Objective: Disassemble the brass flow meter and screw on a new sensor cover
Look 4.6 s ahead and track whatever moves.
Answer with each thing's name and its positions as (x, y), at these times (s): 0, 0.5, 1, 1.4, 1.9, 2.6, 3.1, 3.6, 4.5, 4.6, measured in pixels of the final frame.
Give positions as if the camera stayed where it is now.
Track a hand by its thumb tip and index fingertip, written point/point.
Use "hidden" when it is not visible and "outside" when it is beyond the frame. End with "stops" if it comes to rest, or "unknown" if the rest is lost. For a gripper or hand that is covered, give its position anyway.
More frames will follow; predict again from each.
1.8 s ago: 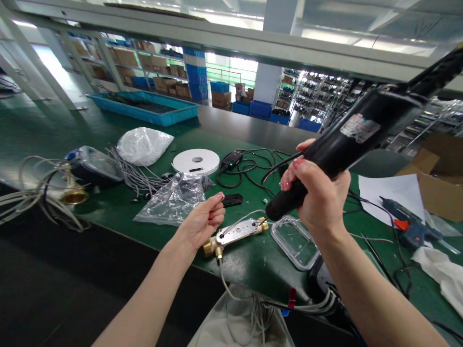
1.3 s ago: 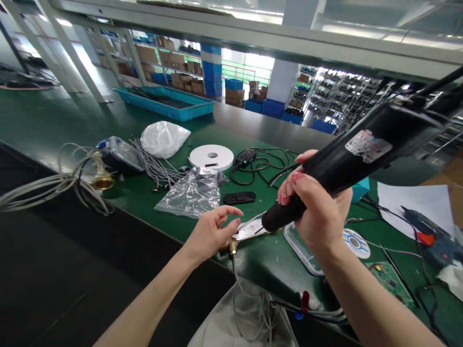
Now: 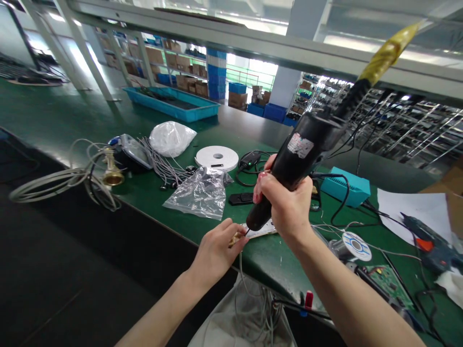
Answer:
black electric screwdriver: (295, 159) (330, 135) (288, 137) (268, 158) (271, 162) (279, 159) stops
brass flow meter body: (250, 237) (255, 233) (253, 233) (253, 233) (253, 233) (251, 233) (258, 230) stops
silver perforated cover plate: (260, 229) (260, 229) (260, 229) (260, 229) (260, 229) (252, 229) (275, 207) (280, 194) (346, 208) (311, 243)
pair of grey sensor cables: (275, 210) (275, 210) (275, 210) (275, 210) (275, 210) (275, 210) (275, 210) (287, 188) (284, 173) (287, 171)
left hand: (247, 237)/(245, 237) (245, 223)/(239, 226) (251, 197)/(252, 202) (245, 211)/(249, 214) (246, 211)/(252, 212) (243, 244)/(242, 216) (245, 238)/(247, 220) (291, 222)/(286, 217) (276, 182)/(269, 194) (279, 179)/(272, 191)
right hand: (257, 180)/(266, 172) (300, 142)/(304, 134) (277, 133)/(280, 133) (261, 154)/(270, 152) (268, 160)/(273, 154) (265, 233)/(260, 226) (279, 218)/(273, 209) (294, 211)/(285, 204) (357, 229)/(345, 220) (322, 257)/(318, 248)

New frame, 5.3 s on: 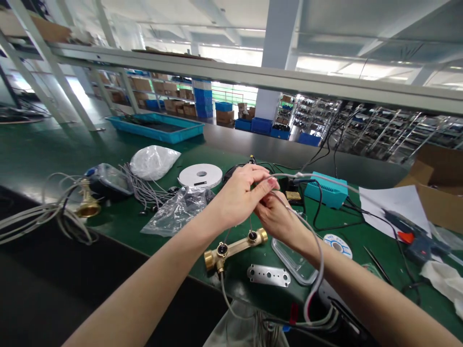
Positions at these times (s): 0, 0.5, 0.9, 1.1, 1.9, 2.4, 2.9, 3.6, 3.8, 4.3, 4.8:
pair of grey sensor cables: (275, 183) (264, 180) (269, 177) (280, 161) (298, 227) (310, 207) (304, 219) (295, 212) (293, 207) (300, 213) (309, 225)
left hand: (275, 183)/(276, 187) (244, 212)/(242, 222) (245, 230)/(231, 209) (234, 249)/(227, 227) (275, 209)/(284, 206) (310, 235)/(312, 245) (311, 228)/(325, 213) (302, 211)/(304, 212) (305, 212)/(301, 208) (305, 219)/(314, 214) (312, 237)/(322, 229)
right hand: (247, 196)/(245, 208) (249, 190)/(249, 209) (241, 181)/(239, 194) (251, 167)/(245, 179) (344, 217)/(325, 227) (323, 201)/(321, 217) (318, 204)/(318, 224) (316, 217)/(317, 202) (309, 218)/(301, 214) (306, 221)/(301, 225) (321, 230)/(318, 242)

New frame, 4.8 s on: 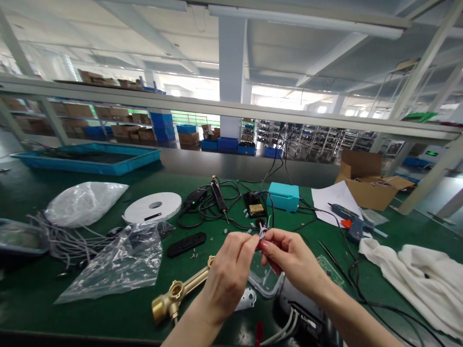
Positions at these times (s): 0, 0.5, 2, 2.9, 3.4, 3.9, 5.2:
brass flow meter body: (192, 283) (192, 283) (192, 283) (192, 283) (192, 283) (192, 282) (176, 290)
pair of grey sensor cables: (262, 236) (262, 247) (441, 215) hidden hidden hidden hidden
left hand: (254, 250)/(261, 239) (256, 262)/(262, 254) unknown
right hand: (258, 241)/(261, 252) (272, 258)/(277, 271) outside unknown

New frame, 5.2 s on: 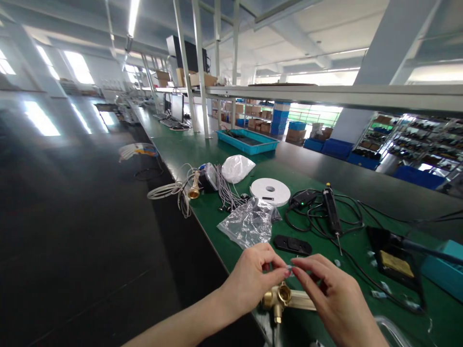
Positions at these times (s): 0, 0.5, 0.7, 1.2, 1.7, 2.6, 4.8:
clear zip bag of O-rings: (247, 224) (247, 224) (247, 224) (249, 226) (255, 217) (258, 212) (253, 216)
left hand: (285, 270)/(287, 274) (245, 188)/(243, 189) (247, 191)/(243, 191) (248, 205)/(245, 203) (244, 217)/(240, 220) (255, 223)/(259, 225) (265, 211)/(262, 213)

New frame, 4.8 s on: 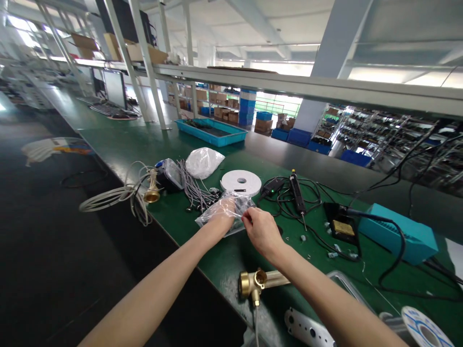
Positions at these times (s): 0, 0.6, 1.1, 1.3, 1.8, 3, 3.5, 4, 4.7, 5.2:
brass flow meter body: (273, 280) (273, 280) (273, 280) (273, 280) (273, 280) (264, 281) (267, 282) (271, 281) (271, 281) (279, 283)
black rubber O-ring: hidden hidden hidden hidden (247, 255) (261, 276) (261, 277) (262, 277) (262, 277) hidden
black rubber O-ring: hidden hidden hidden hidden hidden (236, 274) (245, 277) (248, 278) (250, 279) (271, 272)
right hand: (246, 219)/(245, 222) (246, 217)/(244, 219) (246, 217)/(245, 219) (246, 216)/(245, 218) (253, 253)/(247, 253) (268, 279)/(265, 286) (267, 289)/(263, 290) (267, 289)/(265, 288) (272, 299)/(263, 288) (277, 269)/(275, 274)

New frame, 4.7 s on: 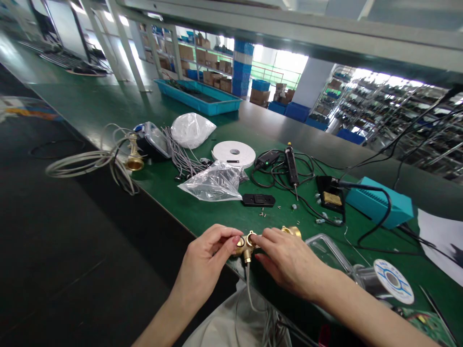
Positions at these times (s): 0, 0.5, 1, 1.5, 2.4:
brass flow meter body: (260, 242) (268, 242) (270, 239) stops
black rubber O-ring: (239, 240) (261, 233) (286, 232) stops
left hand: (239, 238)/(242, 239) (259, 234)/(256, 235) (262, 240)/(262, 221) (257, 241)/(258, 226) (256, 244)/(258, 227)
right hand: (261, 256)/(253, 248) (267, 230)/(265, 234) (288, 234)/(287, 236) (287, 235)/(286, 238) (293, 241)/(285, 238)

